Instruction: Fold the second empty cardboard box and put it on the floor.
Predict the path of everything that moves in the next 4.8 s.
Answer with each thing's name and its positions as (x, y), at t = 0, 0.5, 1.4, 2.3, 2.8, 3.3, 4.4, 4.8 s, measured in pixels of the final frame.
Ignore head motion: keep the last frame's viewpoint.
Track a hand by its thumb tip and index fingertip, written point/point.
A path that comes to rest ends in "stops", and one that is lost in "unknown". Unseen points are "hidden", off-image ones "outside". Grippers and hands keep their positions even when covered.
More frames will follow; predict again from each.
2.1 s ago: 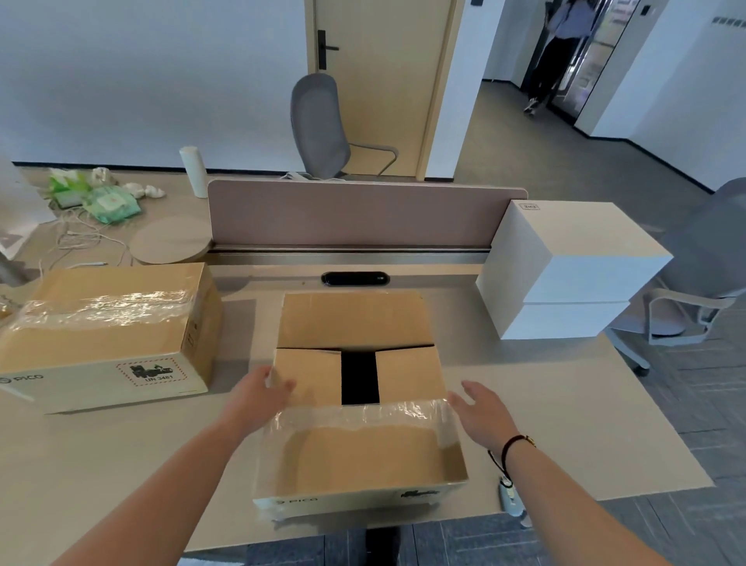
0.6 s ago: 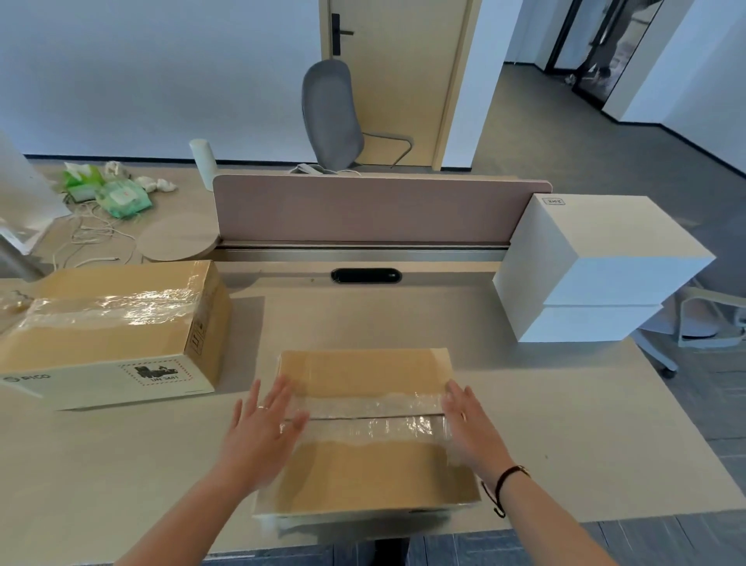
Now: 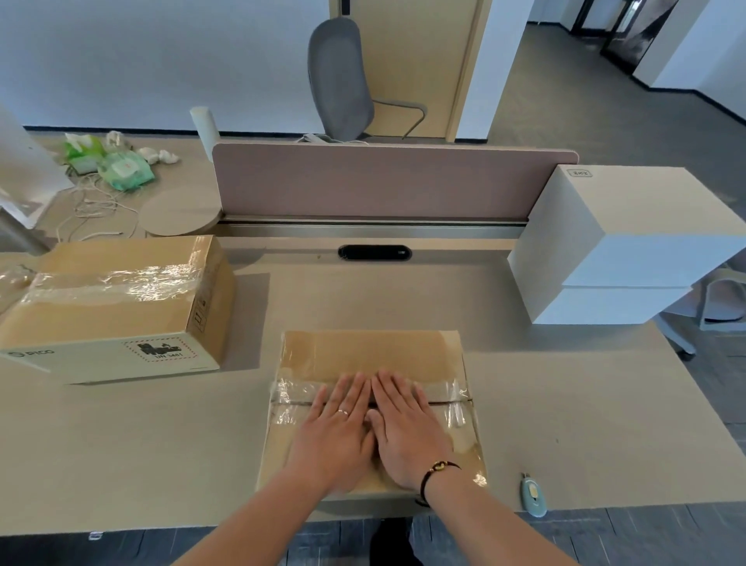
taped brown cardboard box: (372, 411) (369, 410) (373, 412) (445, 500) outside hidden hidden hidden
left hand: (378, 422)/(371, 376) (361, 409)/(345, 358) (304, 386)/(304, 385) (349, 433)/(360, 426) outside outside unknown
right hand: (374, 409)/(374, 372) (389, 396)/(405, 352) (434, 398)/(447, 400) (565, 511)/(538, 491) outside unknown

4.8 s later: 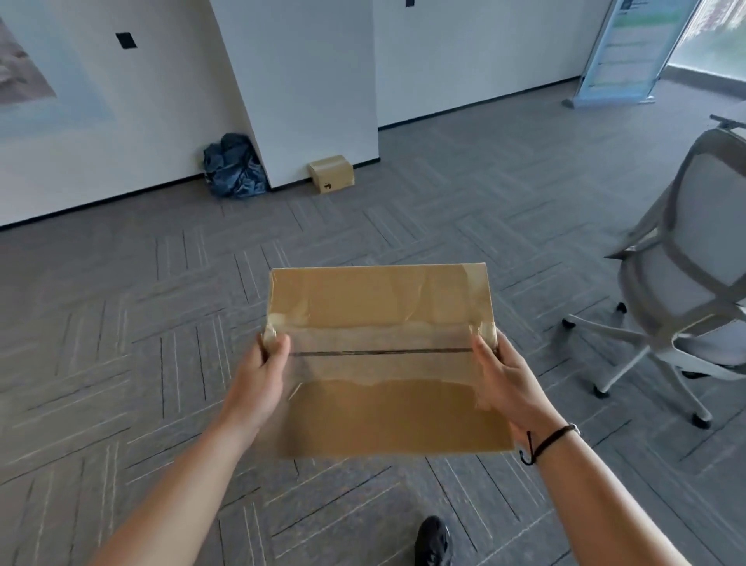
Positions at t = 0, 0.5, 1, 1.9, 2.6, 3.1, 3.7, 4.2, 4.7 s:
taped brown cardboard box: (381, 359) (427, 164) (360, 88) (353, 24) (316, 10) (323, 10) (317, 32) (321, 90) (326, 126)
left hand: (286, 333)/(293, 338) (344, 214)/(333, 199) (322, 147)/(325, 151) (317, 73)/(306, 75) (298, 59)/(295, 62) (300, 55)/(301, 67) (300, 68)/(293, 75) (306, 120)/(306, 128) (313, 149)/(311, 156)
right hand: (475, 336)/(464, 340) (478, 213)/(470, 211) (425, 126)/(423, 127) (387, 71)/(383, 69) (352, 45)/(348, 44) (347, 45)/(342, 44) (339, 65)/(338, 64) (341, 115)/(340, 114) (344, 145)/(341, 145)

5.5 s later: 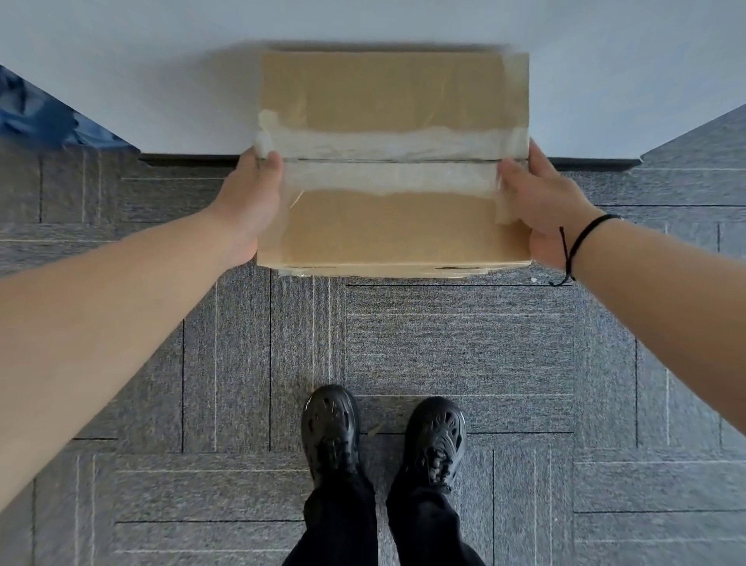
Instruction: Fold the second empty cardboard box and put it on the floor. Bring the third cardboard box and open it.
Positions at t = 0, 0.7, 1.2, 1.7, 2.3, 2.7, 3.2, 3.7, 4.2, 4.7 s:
taped brown cardboard box: (394, 162) (406, 151) (471, 21) (471, 21) (471, 21) hidden hidden hidden hidden hidden
left hand: (273, 151)/(265, 150) (275, 152)/(262, 143) (291, 153)/(236, 133) unknown
right hand: (504, 164)/(492, 138) (504, 169)/(490, 144) (540, 141)/(579, 137) unknown

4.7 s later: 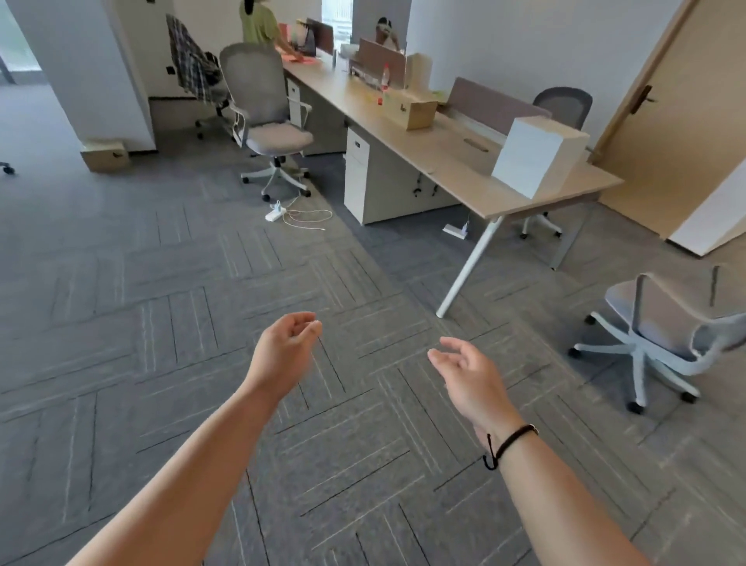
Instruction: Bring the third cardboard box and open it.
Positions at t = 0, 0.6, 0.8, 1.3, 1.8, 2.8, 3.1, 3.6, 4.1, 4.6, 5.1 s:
left hand: (315, 321)/(315, 314) (344, 191)/(344, 191) (345, 163)/(344, 164) (340, 131)/(341, 134) (345, 111)/(346, 113) (392, 83)/(393, 85) (399, 76)/(399, 79) (406, 88)/(403, 88) (406, 90)/(403, 89) (406, 96)/(402, 94) (413, 110)/(410, 107)
right hand: (432, 349)/(438, 339) (406, 206)/(410, 207) (399, 174)/(403, 176) (377, 138)/(382, 142) (374, 116)/(378, 120) (408, 87)/(411, 91) (411, 86)/(414, 90) (418, 96)/(429, 98) (418, 96)/(429, 98) (420, 102)/(431, 103) (427, 116)/(439, 120)

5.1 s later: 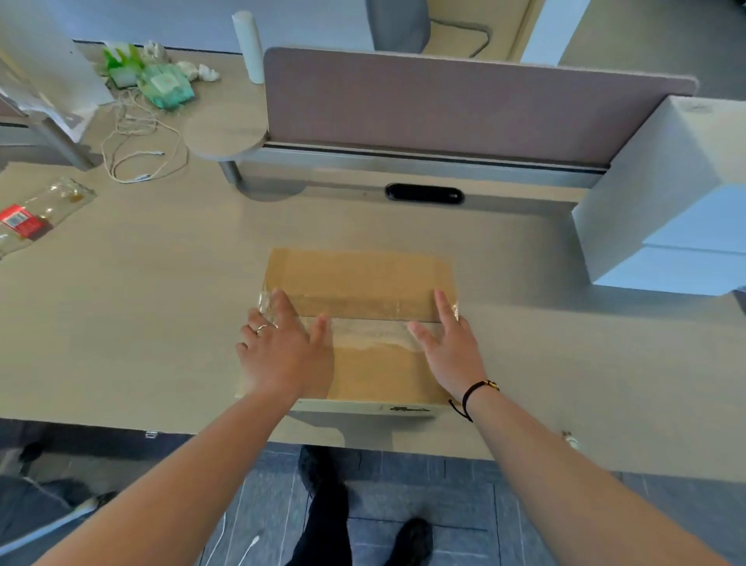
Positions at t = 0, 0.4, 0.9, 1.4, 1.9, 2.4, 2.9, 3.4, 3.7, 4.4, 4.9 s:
taped brown cardboard box: (353, 330) (417, 377) (422, 380) (426, 386) (426, 386) (426, 386) (417, 375) (406, 374) (402, 370) (397, 366) (395, 366)
small light blue box cutter: (570, 441) (570, 441) (570, 441) (573, 442) (576, 444) (577, 379) (407, 348) (351, 357) (332, 361) (325, 359) (322, 360)
left hand: (319, 316)/(275, 295) (382, 367)/(329, 336) (382, 363)/(330, 334) (540, 394)/(519, 344) (541, 388)/(521, 343) (492, 382)/(493, 335) (362, 365)/(327, 313) (335, 367)/(318, 327) (348, 380)/(316, 327) (349, 379)/(319, 329) (344, 377)/(313, 327)
right hand: (412, 319)/(439, 288) (481, 373)/(505, 336) (483, 373)/(507, 336) (578, 417)/(596, 407) (577, 445)/(582, 453) (580, 370)/(577, 376) (396, 350)/(400, 356) (331, 360)/(328, 352) (315, 363)/(318, 359) (313, 359)/(320, 363) (309, 357)/(315, 360)

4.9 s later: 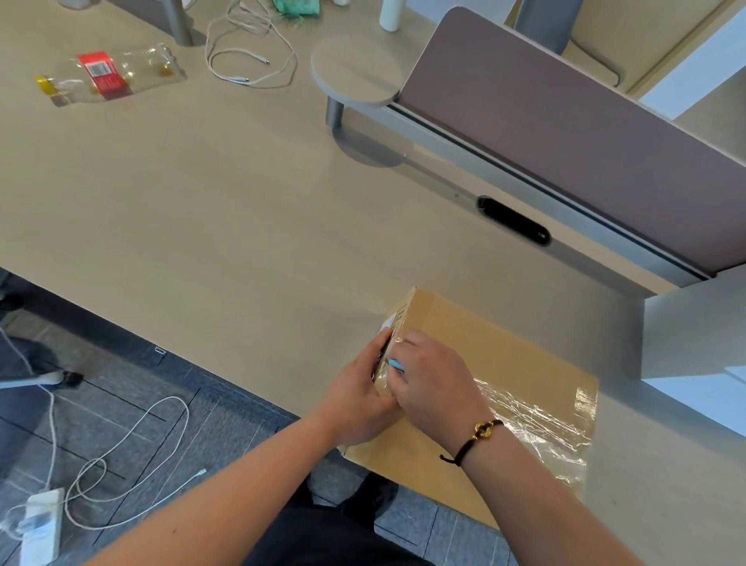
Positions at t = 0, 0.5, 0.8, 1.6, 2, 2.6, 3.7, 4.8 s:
taped brown cardboard box: (476, 406) (478, 408) (477, 412) (480, 412) (483, 413) (481, 414) (481, 420) (491, 423)
small light blue box cutter: (396, 365) (404, 367) (411, 367) (417, 372) (415, 371) (435, 381) (543, 432) (654, 488)
left hand: (417, 395)/(393, 324) (421, 394)/(398, 326) (404, 395)/(390, 344) (388, 394)/(390, 349) (401, 390)/(392, 346) (390, 389)/(391, 347) (420, 358)/(398, 307) (497, 390)/(476, 330)
right hand: (391, 360)/(392, 364) (395, 361)/(393, 365) (395, 362)/(393, 364) (399, 366)/(400, 368) (399, 365)/(400, 366) (412, 379)/(416, 381) (503, 420)/(503, 421) (597, 463)/(594, 468)

